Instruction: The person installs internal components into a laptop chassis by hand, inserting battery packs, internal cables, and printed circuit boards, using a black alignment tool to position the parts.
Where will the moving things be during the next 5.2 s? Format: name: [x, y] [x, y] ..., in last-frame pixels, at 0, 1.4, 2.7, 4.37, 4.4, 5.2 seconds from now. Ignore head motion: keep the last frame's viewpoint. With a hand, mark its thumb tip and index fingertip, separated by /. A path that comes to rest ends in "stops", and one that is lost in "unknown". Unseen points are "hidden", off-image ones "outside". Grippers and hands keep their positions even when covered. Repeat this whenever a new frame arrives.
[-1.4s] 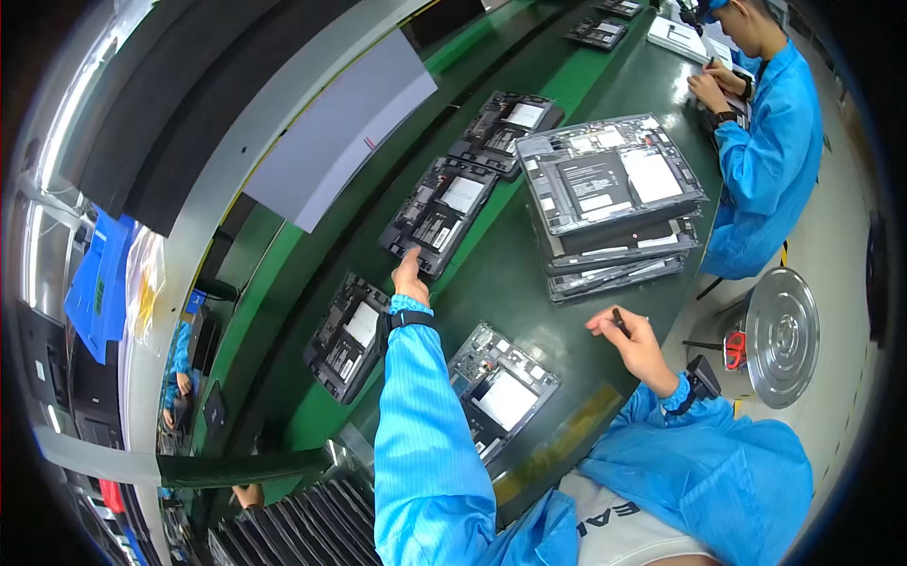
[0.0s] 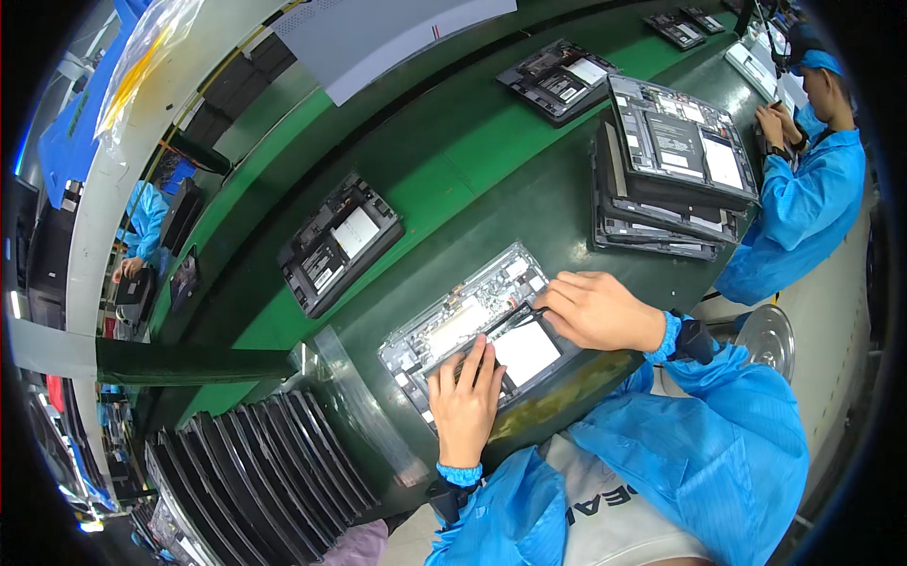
black alignment tool: [522, 317] [496, 328] hidden hidden hidden [606, 337]
left hand: [498, 372]/[490, 348] [504, 372]/[495, 349] [502, 370]/[492, 348] [490, 415]/[420, 411] [495, 425]/[431, 424] [552, 422]/[541, 393]
right hand: [547, 323]/[548, 306] [514, 327]/[515, 315] [509, 316]/[519, 303] [589, 314]/[581, 294] [588, 334]/[582, 315] [583, 353]/[582, 347]

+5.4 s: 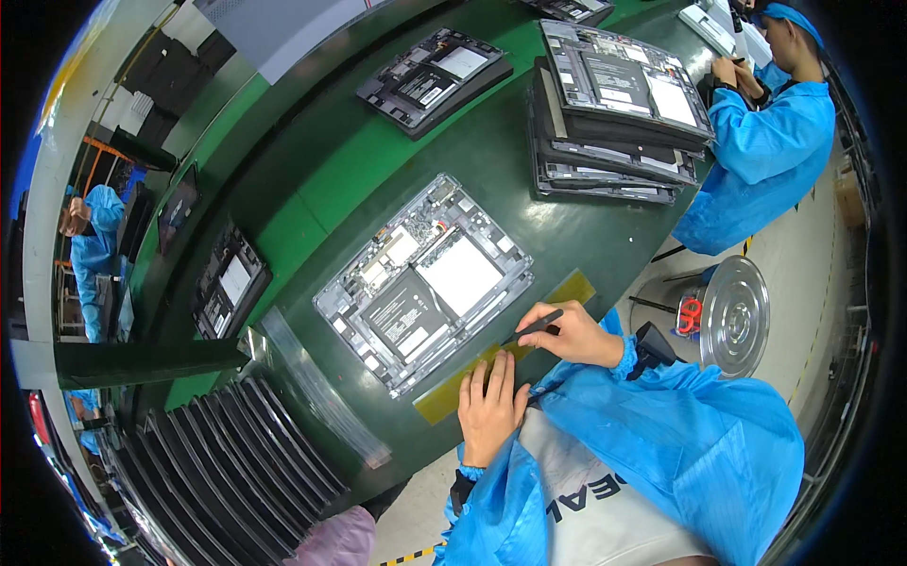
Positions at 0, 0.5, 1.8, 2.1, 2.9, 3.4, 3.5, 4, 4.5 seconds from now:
black alignment tool: [536, 325] [542, 337] [560, 284] [546, 305] [511, 331] [527, 314] [550, 275] [433, 147] [438, 145]
left hand: [523, 387]/[508, 355] [517, 384]/[501, 352] [445, 357]/[445, 330] [422, 334]/[410, 296] [505, 388]/[492, 359] [503, 390]/[489, 360] [497, 383]/[492, 360] [438, 255]/[423, 223] [424, 234]/[423, 221]
right hand: [521, 343]/[521, 329] [519, 349]/[516, 337] [533, 297]/[530, 286] [529, 316]/[527, 307] [499, 346]/[495, 333] [509, 332]/[507, 306] [527, 296]/[527, 279] [431, 161]/[436, 105] [434, 158]/[435, 112]

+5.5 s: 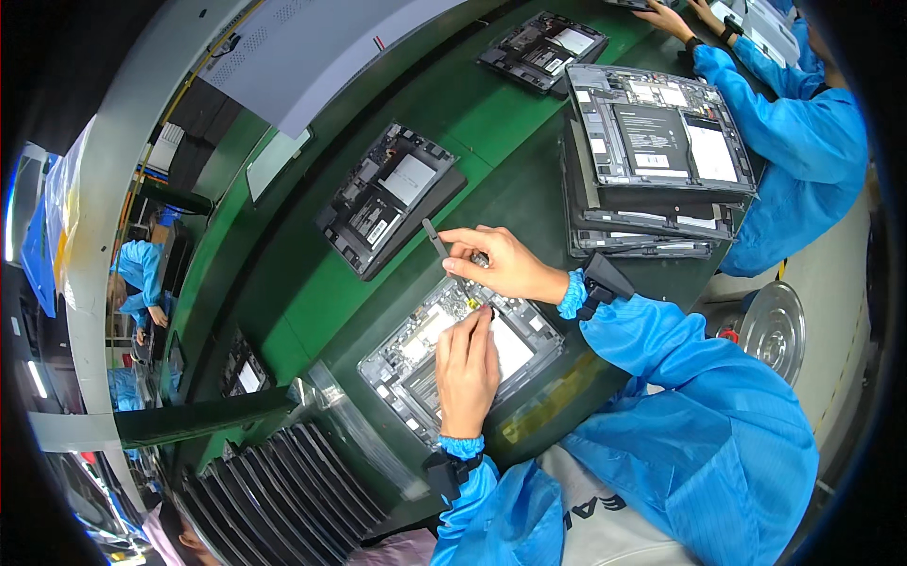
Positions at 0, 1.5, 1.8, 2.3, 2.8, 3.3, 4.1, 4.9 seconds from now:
black alignment tool: [441, 248] [550, 286] [538, 274] [586, 266] [645, 255] [709, 244] [594, 326] [571, 288]
open laptop chassis with battery: [459, 351] [472, 336] [458, 338] [346, 309] [363, 210] [341, 270] stops
open laptop chassis with battery: [388, 198] [388, 198] [388, 198] [406, 202] [504, 167] [574, 273] [485, 359] [483, 361]
left hand: [489, 337]/[488, 313] [404, 395]/[357, 397] [391, 405]/[370, 393] [347, 381]/[308, 368] [319, 259]/[322, 249] [322, 273]/[318, 260] [420, 418]/[422, 392] [501, 379]/[487, 359]
right hand: [447, 268]/[438, 241] [539, 289]/[537, 270] [518, 276]/[526, 269] [422, 205]/[440, 192] [531, 173]/[551, 145] [665, 243]/[675, 221] [574, 326]/[569, 306] [546, 291]/[535, 301]

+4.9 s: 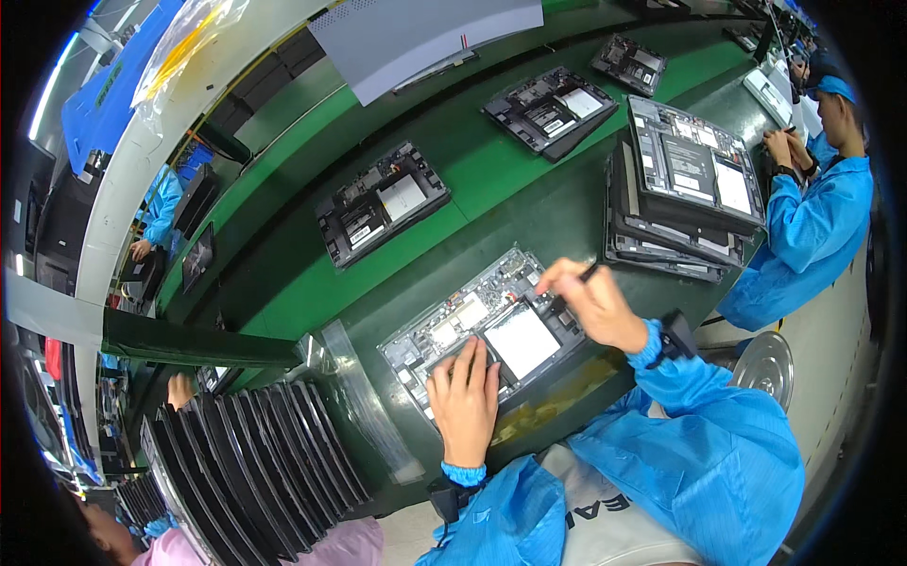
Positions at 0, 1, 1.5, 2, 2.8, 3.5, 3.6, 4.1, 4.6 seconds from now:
black alignment tool: [578, 280] [490, 321] [492, 320] [494, 320] [499, 319] [533, 289] [531, 288] [533, 289] hidden
left hand: [491, 369]/[480, 344] [503, 367]/[492, 345] [504, 367]/[494, 345] [506, 365]/[496, 342] [509, 363]/[499, 341] [511, 361]/[503, 341] stops
right hand: [553, 279]/[540, 289] [517, 321]/[508, 306] [519, 322]/[509, 307] [521, 321]/[511, 307] [519, 316]/[514, 307] [517, 304]/[527, 294] stops

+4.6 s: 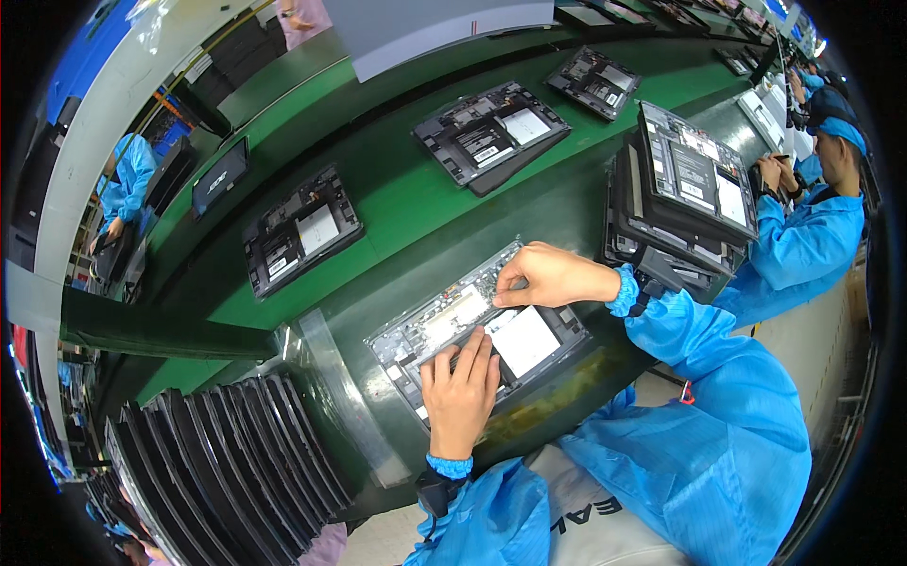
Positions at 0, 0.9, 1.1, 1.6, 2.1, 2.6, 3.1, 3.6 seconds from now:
black alignment tool: hidden hidden [500, 334] [506, 344] [574, 434] [562, 408] [557, 416] [554, 413]
left hand: [491, 360]/[486, 339] [490, 358]/[485, 339] [492, 361]/[487, 340] [488, 361]/[486, 341] [525, 439]/[531, 430] [536, 448]/[529, 427] stops
right hand: [499, 302]/[505, 294] [479, 315]/[480, 279] [512, 330]/[485, 319] [514, 331]/[481, 323] [565, 446]/[556, 432] [548, 420]/[551, 406] [542, 425]/[542, 414] [538, 421]/[536, 411]

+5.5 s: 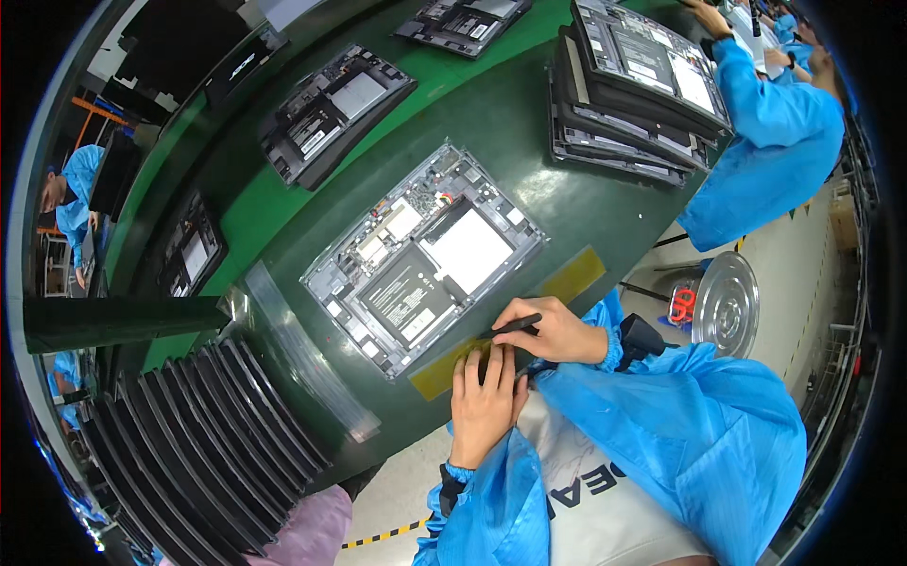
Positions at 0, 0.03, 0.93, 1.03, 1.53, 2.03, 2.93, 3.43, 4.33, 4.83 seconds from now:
black alignment tool: [513, 325] [514, 326] [459, 121] [436, 123] [423, 138] [525, 154] hidden hidden [613, 216] [587, 164]
open laptop chassis with battery: [424, 258] [424, 258] [424, 258] [424, 258] [424, 258] [424, 258] [307, 179] [273, 127] [265, 130] [265, 130]
open laptop chassis with battery: [337, 115] [337, 115] [337, 115] [337, 115] [337, 115] [337, 115] [328, 78] outside [568, 173] hidden
open laptop chassis with battery: [462, 21] [462, 21] [462, 21] [462, 21] [462, 21] [462, 21] [462, 21] [462, 21] outside [438, 145]
left hand: [522, 379]/[506, 347] [522, 380]/[506, 348] [466, 230]/[444, 193] [473, 240]/[462, 202] [479, 232]/[472, 200] [363, 278]/[307, 266] [308, 282]/[261, 270] [228, 188]/[224, 185] [347, 54]/[350, 52] [295, 264]/[291, 249]
right hand: [500, 340]/[501, 325] [499, 341]/[500, 327] [456, 131]/[457, 90] [440, 136]/[431, 106] [431, 157]/[421, 122] [513, 159]/[513, 152] [330, 115]/[352, 113] [503, 49]/[541, 36] [575, 232]/[593, 209] [563, 150]/[560, 147]

